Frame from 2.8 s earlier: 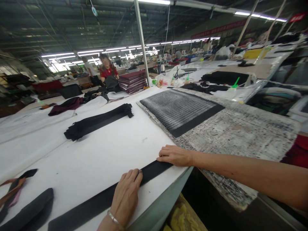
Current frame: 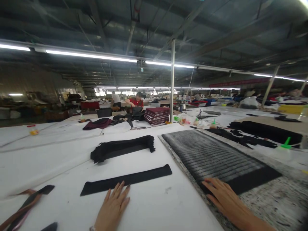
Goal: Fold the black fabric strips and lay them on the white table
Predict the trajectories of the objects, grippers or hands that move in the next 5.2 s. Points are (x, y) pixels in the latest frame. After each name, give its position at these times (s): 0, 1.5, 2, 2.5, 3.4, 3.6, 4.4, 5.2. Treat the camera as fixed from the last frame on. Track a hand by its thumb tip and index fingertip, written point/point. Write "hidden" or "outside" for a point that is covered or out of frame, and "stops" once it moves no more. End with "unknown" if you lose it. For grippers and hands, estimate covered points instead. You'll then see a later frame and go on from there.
black fabric strip: (250, 180) (245, 181) outside outside outside outside outside outside
left hand: (127, 199)/(130, 187) (212, 199)/(211, 194) outside/(161, 226) outside outside outside outside outside
right hand: (208, 194)/(200, 184) (287, 169)/(282, 165) unknown

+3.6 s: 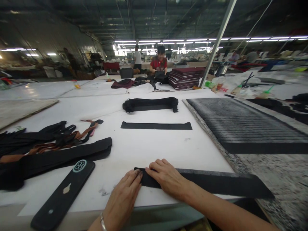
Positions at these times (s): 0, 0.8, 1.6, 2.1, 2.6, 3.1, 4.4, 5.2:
black fabric strip: (203, 182) (184, 174) (184, 175) (188, 174) (178, 177) (176, 176) (165, 174) (169, 173)
left hand: (138, 184)/(143, 173) (129, 170)/(140, 163) (131, 170)/(144, 166) unknown
right hand: (155, 174)/(147, 173) (143, 166)/(143, 165) (162, 169)/(158, 169) (174, 173)/(168, 170) (188, 173)/(179, 171) (189, 173)/(179, 170) (210, 174)/(201, 170) (208, 172)/(202, 170)

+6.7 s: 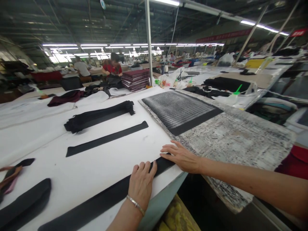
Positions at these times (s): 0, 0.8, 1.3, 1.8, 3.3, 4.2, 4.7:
black fabric strip: (120, 191) (121, 189) (113, 137) hidden (110, 138) stops
black fabric strip: (199, 121) (199, 121) (199, 121) (199, 121) (180, 144) (149, 163) (150, 162)
left hand: (148, 173)/(156, 162) (70, 227)/(88, 201) (76, 151)/(87, 146) unknown
right hand: (171, 157)/(160, 157) (160, 161)/(153, 159) (142, 125)/(137, 126) (159, 129)/(155, 126) (168, 167)/(159, 146) (105, 184)/(101, 186) (106, 184)/(98, 189)

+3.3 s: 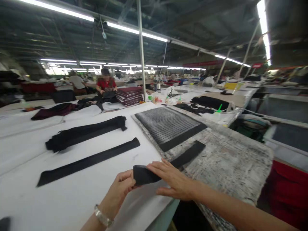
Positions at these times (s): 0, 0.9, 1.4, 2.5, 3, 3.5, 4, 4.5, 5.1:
black fabric strip: (171, 166) (138, 189) (139, 187) (133, 193) (132, 193) (132, 194) (126, 201) (113, 212) (109, 213)
left hand: (137, 181)/(133, 187) outside/(53, 226) outside outside/(73, 227) outside/(79, 225) outside/(91, 216) (71, 230)/(100, 212) outside/(97, 212) (95, 222)/(112, 205)
right hand: (157, 195)/(148, 169) (83, 221)/(77, 225) (83, 222)/(73, 230) (85, 219)/(86, 219) (101, 211)/(100, 214) (121, 198)/(116, 201) (129, 194)/(123, 197) (124, 199)/(120, 200) (141, 187)/(137, 187)

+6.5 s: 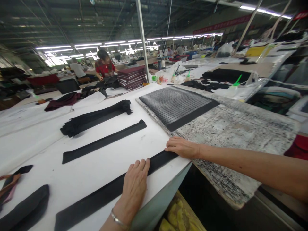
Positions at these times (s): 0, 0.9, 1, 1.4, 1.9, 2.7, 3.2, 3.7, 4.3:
black fabric strip: (125, 183) (125, 183) (129, 179) (125, 183) (107, 138) (102, 121) (102, 114) (99, 119) (99, 119)
black fabric strip: (194, 116) (194, 116) (194, 116) (194, 116) (194, 116) (194, 116) (194, 116) (194, 116) (187, 126)
left hand: (140, 172)/(149, 160) (135, 181)/(140, 167) (128, 185)/(133, 171) (90, 205)/(98, 187) (77, 152)/(85, 145) (77, 129)/(83, 126) unknown
right hand: (170, 151)/(166, 151) (168, 159)/(154, 158) (168, 158)/(155, 158) (158, 160)/(152, 156) (131, 129)/(127, 127) (126, 113)/(123, 115) (118, 108)/(116, 108) (173, 121)/(170, 117) (174, 134)/(172, 133)

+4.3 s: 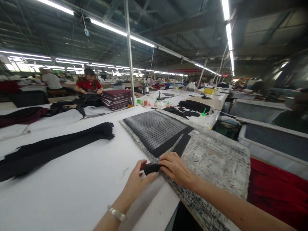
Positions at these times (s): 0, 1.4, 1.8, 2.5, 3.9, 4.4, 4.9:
black fabric strip: (172, 153) (115, 214) (115, 210) (112, 212) (104, 222) outside outside
left hand: (153, 173)/(148, 167) outside outside outside outside outside outside
right hand: (162, 168)/(159, 166) outside outside outside outside (113, 213)/(107, 219) (129, 197)/(125, 199)

